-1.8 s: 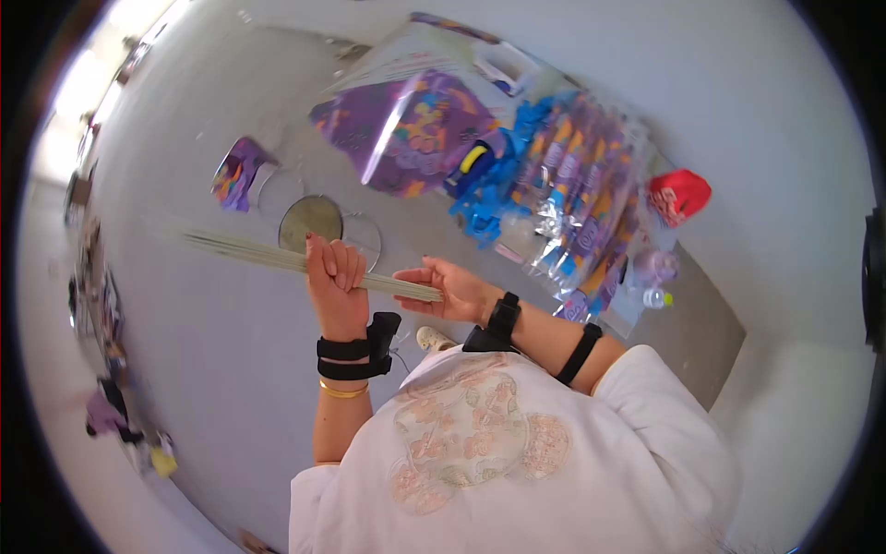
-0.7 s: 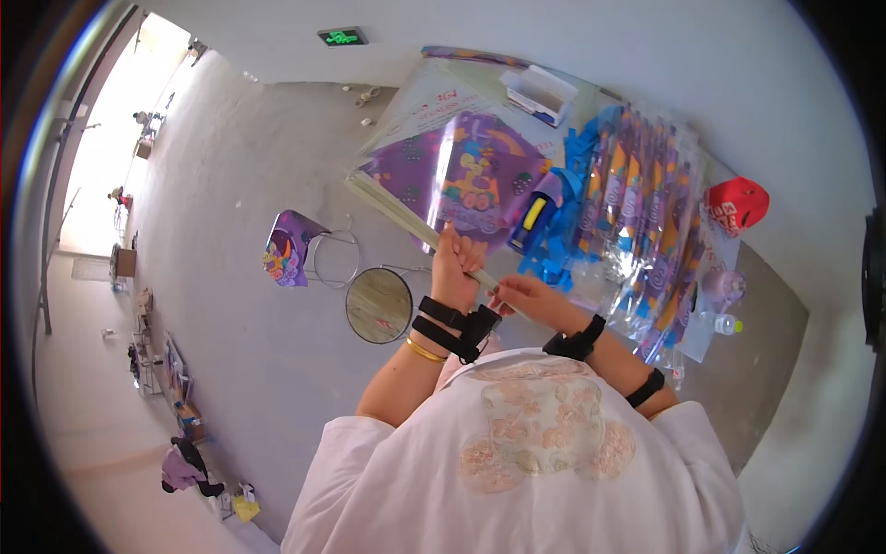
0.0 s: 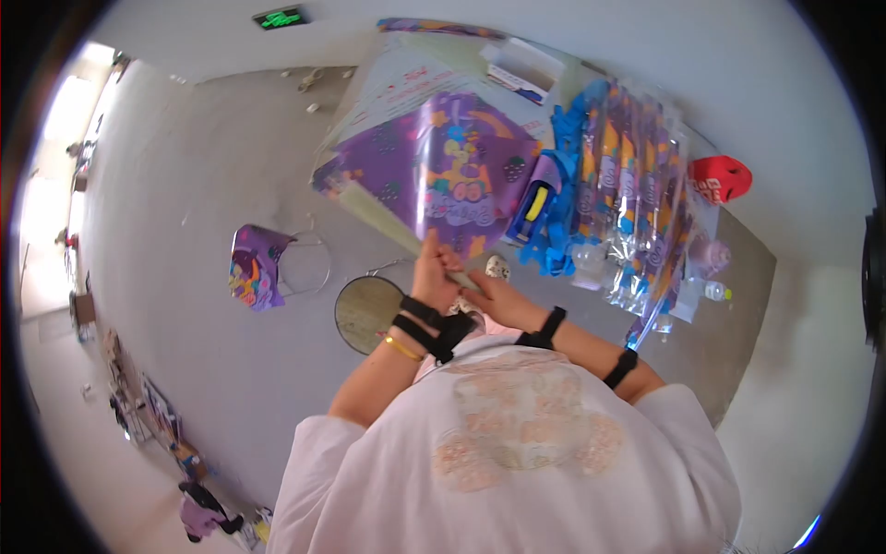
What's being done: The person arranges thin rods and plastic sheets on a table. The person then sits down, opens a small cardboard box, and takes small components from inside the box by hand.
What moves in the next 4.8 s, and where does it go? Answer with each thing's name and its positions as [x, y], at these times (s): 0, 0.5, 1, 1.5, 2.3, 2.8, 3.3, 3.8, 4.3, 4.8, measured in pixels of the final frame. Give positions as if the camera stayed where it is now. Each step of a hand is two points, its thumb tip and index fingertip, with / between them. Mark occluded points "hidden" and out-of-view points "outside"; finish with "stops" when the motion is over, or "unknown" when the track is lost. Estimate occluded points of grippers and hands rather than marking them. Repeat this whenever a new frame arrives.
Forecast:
bundle of thin pale rods: [404, 237] [446, 174] [462, 157] [419, 133] [377, 141] [395, 181] [409, 177] [359, 150] [351, 106] [365, 109]
left hand: [431, 229]/[437, 252] [470, 170]/[480, 174] [473, 154]/[485, 158] [421, 133]/[435, 135] [386, 114]/[381, 128] [409, 155]/[408, 167] [425, 150]/[423, 163] [374, 124]/[371, 139] [354, 103]/[344, 108] [367, 109]/[361, 106]
right hand: [463, 293]/[469, 286] [496, 222]/[494, 224] [501, 208]/[497, 214] [436, 178]/[435, 187] [528, 168]/[529, 176] [537, 158]/[556, 163] [503, 145]/[506, 145] [536, 148]/[548, 147] [513, 174]/[523, 168] [469, 187]/[473, 184]

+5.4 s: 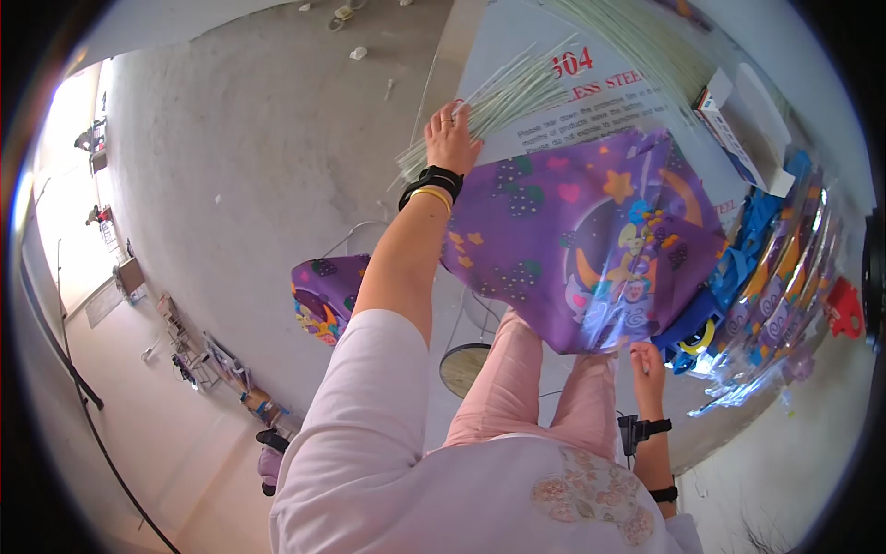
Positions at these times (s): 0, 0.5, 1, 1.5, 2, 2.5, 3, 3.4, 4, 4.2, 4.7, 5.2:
bundle of thin pale rods: [473, 115] [494, 104] [477, 121] [477, 121] [477, 121] [495, 120] [488, 121] [481, 127] [494, 109] stops
left hand: [477, 142]/[468, 107] [479, 145]/[465, 109] [478, 327]/[466, 316] [455, 318]/[450, 314] [375, 220]/[361, 223] [389, 197]/[375, 195] [400, 191]/[386, 179] [410, 189]/[396, 173] [410, 219]/[382, 201] [420, 295]/[400, 278] [432, 360]/[422, 347] [525, 399]/[516, 388]
right hand: [636, 354]/[636, 349] [636, 363]/[635, 359] [658, 372]/[658, 368] [716, 307]/[719, 308] [603, 60]/[595, 54] [590, 40]/[583, 30] [581, 48]/[569, 39] [574, 58]/[561, 48] [614, 116]/[603, 101] [592, 263]/[588, 252] [631, 406]/[632, 398] [668, 469]/[667, 464]

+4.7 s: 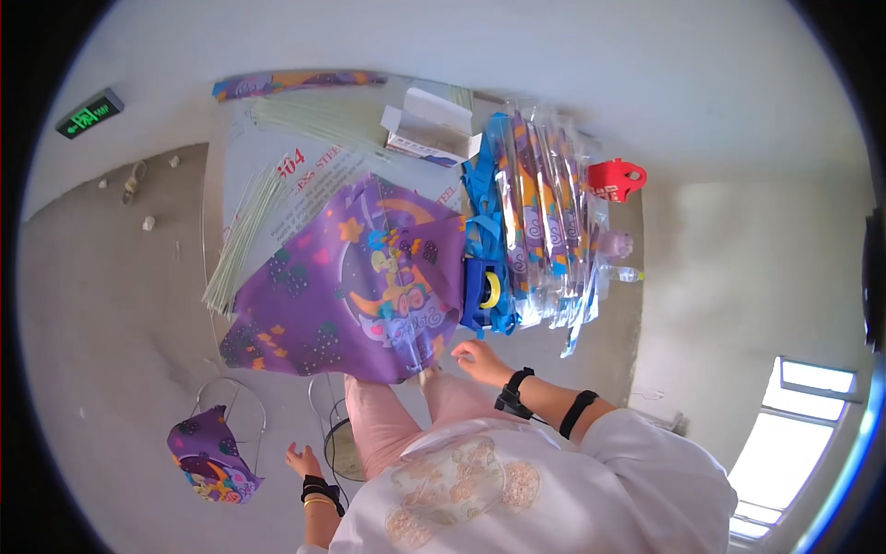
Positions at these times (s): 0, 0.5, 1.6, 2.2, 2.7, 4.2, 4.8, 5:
pile of kites in clear plastic sleeves: [547, 215] [547, 215] [547, 215] [542, 219] [527, 217] [523, 216] stops
left hand: [305, 448]/[291, 442] [396, 431]/[382, 427] [608, 304]/[608, 292] [620, 264]/[615, 255] [604, 258]/[596, 252] [598, 216]/[592, 212] stops
right hand: [459, 360]/[455, 356] [567, 391]/[563, 389] [645, 313]/[643, 309] [607, 289]/[606, 288] [596, 284]/[599, 282] [608, 225]/[605, 217] [599, 240]/[594, 237] [603, 240]/[597, 235]

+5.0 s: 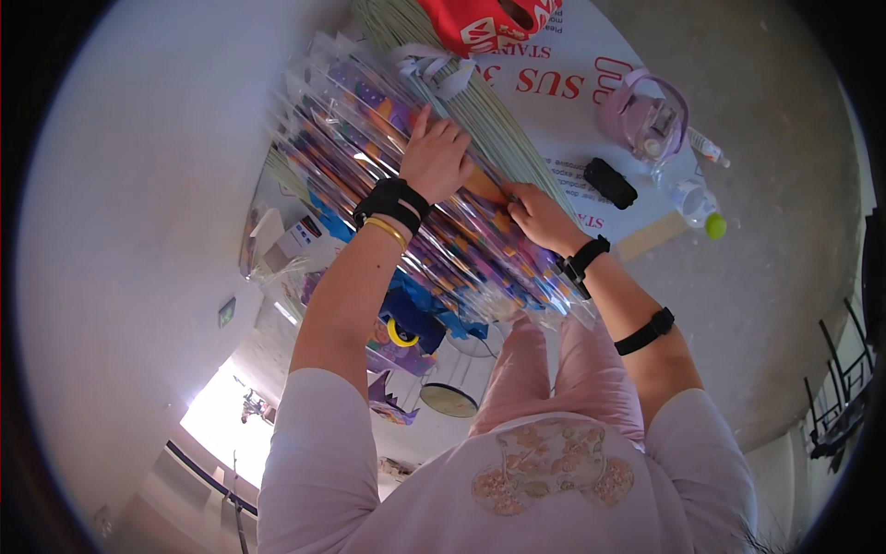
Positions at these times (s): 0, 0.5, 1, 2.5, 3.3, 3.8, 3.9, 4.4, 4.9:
bundle of thin pale rods: [496, 125] [496, 125] [411, 93] [383, 103] [397, 106] [389, 145] [407, 162] [478, 288] outside
left hand: [466, 156]/[463, 142] [462, 161]/[457, 153] [455, 167]/[449, 156] [446, 172]/[441, 164] [447, 176]/[438, 171] [448, 178]/[442, 169] [450, 177]/[444, 169] [465, 172]/[461, 150] [422, 442]/[454, 425]
right hand: [513, 204]/[506, 190] [506, 159]/[504, 159] [434, 108]/[438, 101] [413, 90]/[421, 84] [411, 92]/[421, 90] [424, 114]/[434, 123] [443, 127]/[455, 136] [541, 258]/[552, 274] outside

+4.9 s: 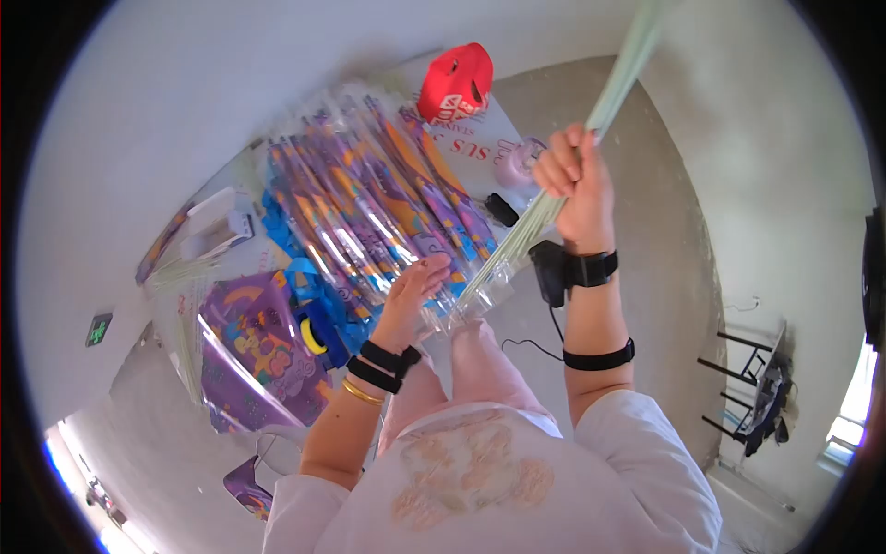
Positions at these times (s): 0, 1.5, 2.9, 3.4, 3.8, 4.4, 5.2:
bundle of thin pale rods: [570, 177] outside [213, 539] [184, 381] [200, 298] [175, 280] [192, 282]
left hand: [420, 265]/[442, 260] outside/[358, 544] [207, 529]/[228, 537] [195, 385]/[209, 391] [228, 302]/[227, 297] [184, 279]/[188, 277] [198, 276]/[192, 271]
right hand: [594, 133]/[577, 148] [406, 544]/[392, 532] [324, 513]/[324, 508] [216, 413]/[206, 386] [175, 335]/[177, 332] [162, 290]/[161, 290] [182, 286]/[181, 274]

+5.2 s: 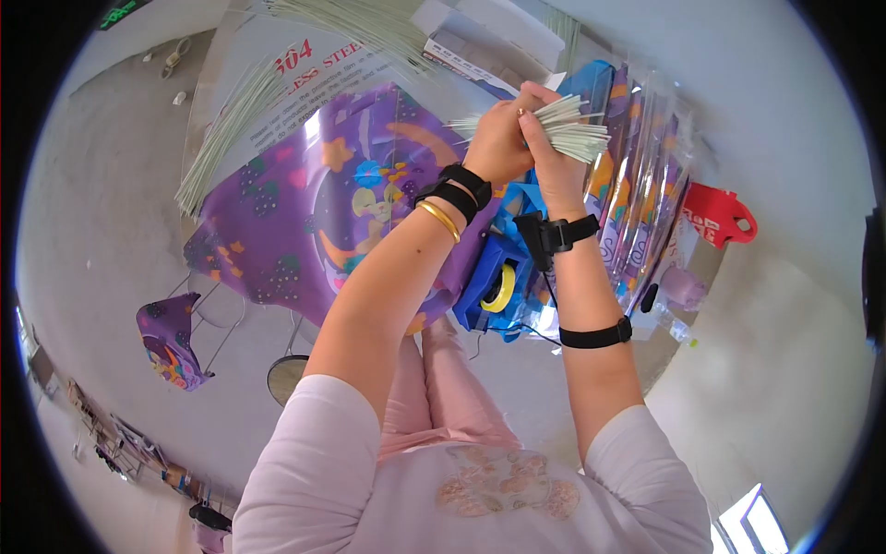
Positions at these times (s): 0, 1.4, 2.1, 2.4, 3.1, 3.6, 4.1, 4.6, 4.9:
bundle of thin pale rods: [540, 132] [629, 280] [622, 490] [620, 489] [585, 494] [585, 439] [596, 370] [589, 312] [596, 297]
left hand: [550, 135]/[548, 114] [248, 342]/[312, 315] [555, 511]/[578, 508] [581, 497]/[582, 478] [596, 491]/[590, 490] [588, 449]/[583, 443] [508, 249]/[496, 223] [516, 205]/[502, 170] [516, 206]/[506, 184]
right hand: [526, 115]/[530, 90] [713, 307]/[703, 320] [669, 480]/[655, 484] [669, 484]/[655, 489] [604, 478]/[587, 475] [556, 477]/[550, 475] [573, 409]/[564, 417] [579, 361]/[573, 373] [590, 346]/[584, 356]

